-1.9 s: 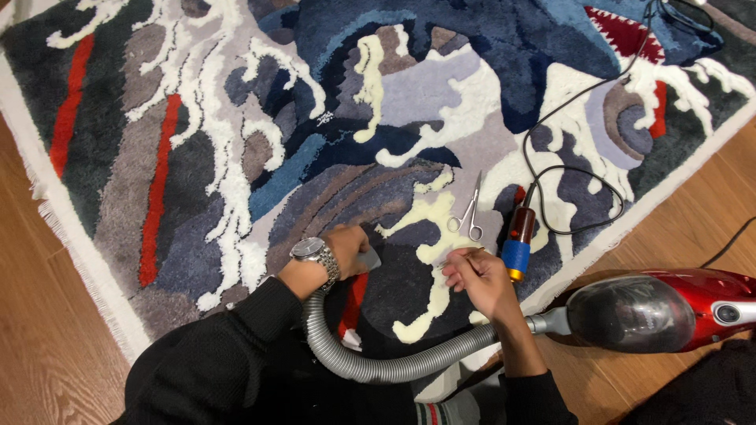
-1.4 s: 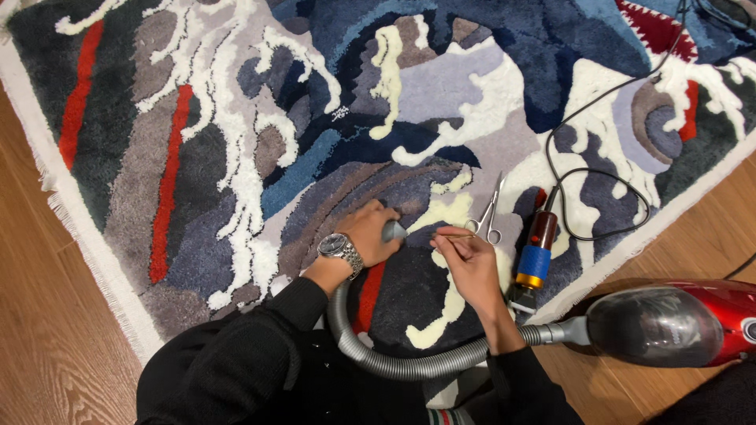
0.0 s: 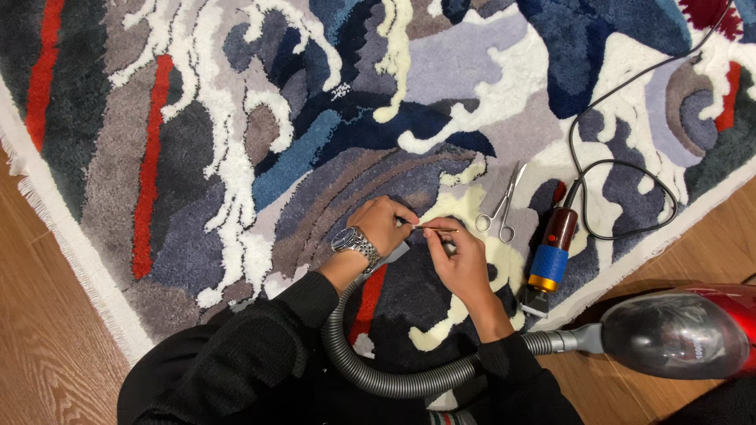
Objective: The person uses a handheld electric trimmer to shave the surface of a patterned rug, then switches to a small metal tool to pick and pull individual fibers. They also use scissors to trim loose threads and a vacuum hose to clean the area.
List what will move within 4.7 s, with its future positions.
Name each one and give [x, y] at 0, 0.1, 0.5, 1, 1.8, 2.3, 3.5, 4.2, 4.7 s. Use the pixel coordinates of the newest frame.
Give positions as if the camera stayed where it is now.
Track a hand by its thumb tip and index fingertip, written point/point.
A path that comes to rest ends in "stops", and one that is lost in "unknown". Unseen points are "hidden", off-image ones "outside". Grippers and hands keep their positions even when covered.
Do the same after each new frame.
small metal tweezers: [437, 229] [436, 229] [438, 227] [439, 228] [438, 227] [451, 217] [434, 225] [438, 223] [433, 216]
right hand: [429, 232]/[425, 225] [429, 232]/[425, 226] [430, 224]/[425, 221] [427, 230]/[426, 224] [427, 228]/[426, 223] [439, 219]/[436, 218] [425, 229]/[422, 226] [428, 226]/[426, 222] [425, 223]/[423, 220]

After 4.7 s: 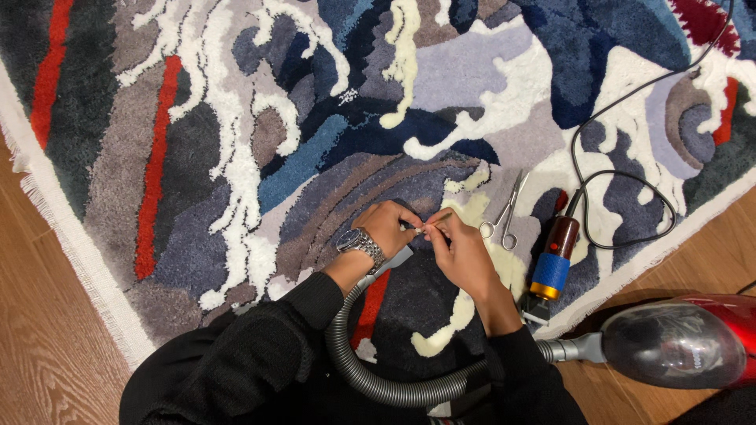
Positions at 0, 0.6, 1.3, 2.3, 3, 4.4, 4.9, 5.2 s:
gray ribbed vacuum hose: [361, 380] [361, 380] [361, 380] [361, 380] [361, 380] [387, 379] [362, 377] [364, 378]
small metal tweezers: [438, 222] [444, 222] [434, 225] [435, 224] [444, 216] [487, 209] [468, 220] [449, 226]
left hand: [416, 231]/[422, 226] [415, 232]/[421, 225] [416, 231]/[421, 226] [415, 232]/[422, 227] [415, 231]/[421, 225] [425, 256]/[427, 226] [401, 235]/[384, 229] [414, 230]/[408, 221]
right hand: [429, 228]/[428, 226] [434, 228]/[434, 220] [427, 231]/[424, 229] [429, 232]/[427, 225] [439, 217]/[439, 212] [471, 211]/[473, 206] [455, 224]/[456, 218] [438, 231]/[436, 225]

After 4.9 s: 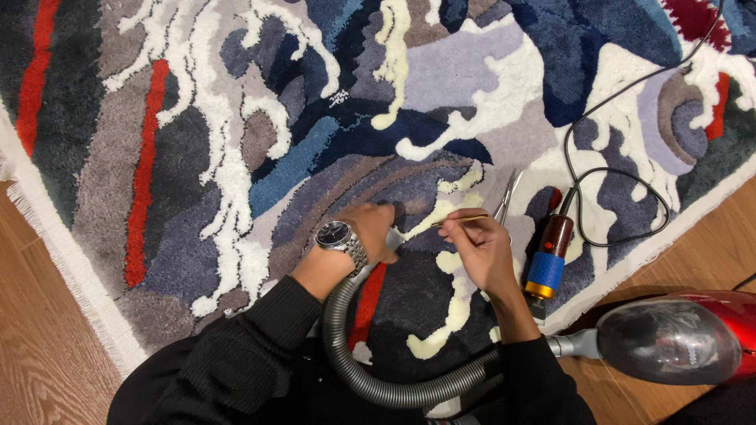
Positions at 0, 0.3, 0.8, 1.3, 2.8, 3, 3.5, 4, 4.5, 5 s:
small metal tweezers: [461, 220] [442, 226] [439, 230] [440, 231] [454, 225] [455, 225] [441, 226] [439, 226] [435, 219] [436, 218]
left hand: [394, 236]/[377, 230] [407, 230]/[401, 221] [408, 227]/[404, 228] [408, 228]/[403, 227] [413, 230]/[406, 226] [418, 230]/[408, 227] [415, 226]/[405, 224] stops
right hand: [448, 223]/[449, 217] [431, 231]/[429, 225] [430, 233]/[425, 229] [425, 235]/[424, 228] [442, 226]/[442, 222] [443, 227]/[444, 222] [431, 231]/[428, 225] [430, 231]/[426, 227] [430, 227]/[424, 226] [429, 224]/[427, 218]

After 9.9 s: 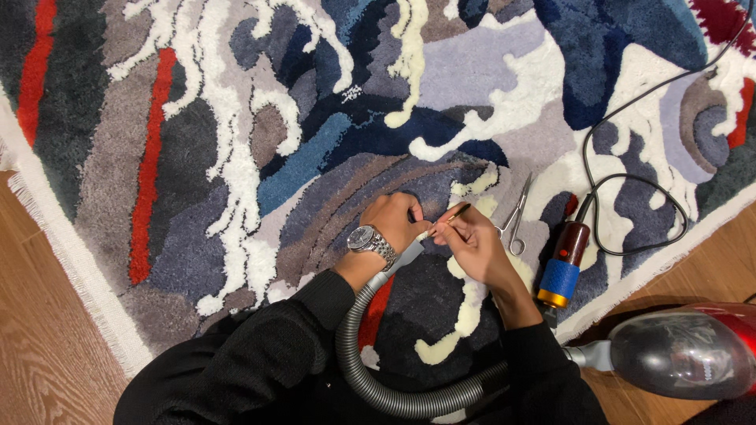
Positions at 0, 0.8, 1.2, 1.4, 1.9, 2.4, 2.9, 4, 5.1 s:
small metal tweezers: [449, 218] [454, 223] [471, 228] [483, 229] [464, 233] [450, 234] [445, 234] [439, 235] [432, 235]
left hand: [427, 226]/[419, 225] [428, 227]/[419, 224] [424, 260]/[403, 197] [416, 251]/[421, 212] [398, 259]/[398, 216] [428, 230]/[407, 232] [421, 232]/[406, 231] stops
right hand: [441, 225]/[438, 221] [440, 233]/[439, 226] [461, 230]/[467, 222] [475, 227]/[480, 221] [459, 240]/[457, 229] [447, 237]/[446, 237] [445, 239]/[448, 239] [440, 239]/[447, 244] [441, 234]/[447, 242]

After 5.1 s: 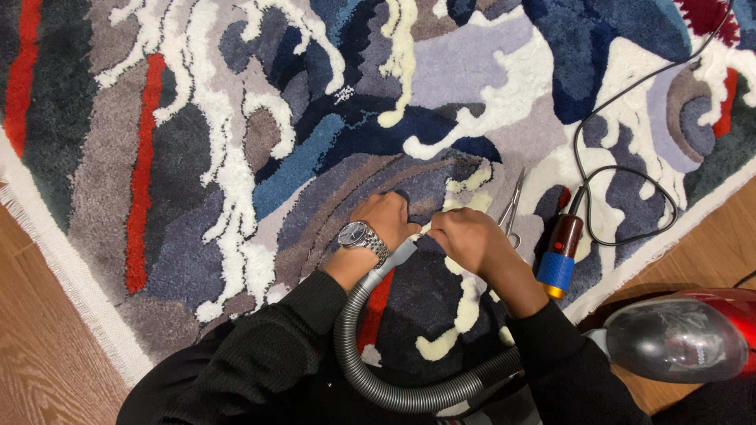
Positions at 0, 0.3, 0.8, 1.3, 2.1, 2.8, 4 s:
small metal tweezers: [429, 233] [428, 234] [429, 235] [429, 231] [429, 232] [440, 229] [443, 227]

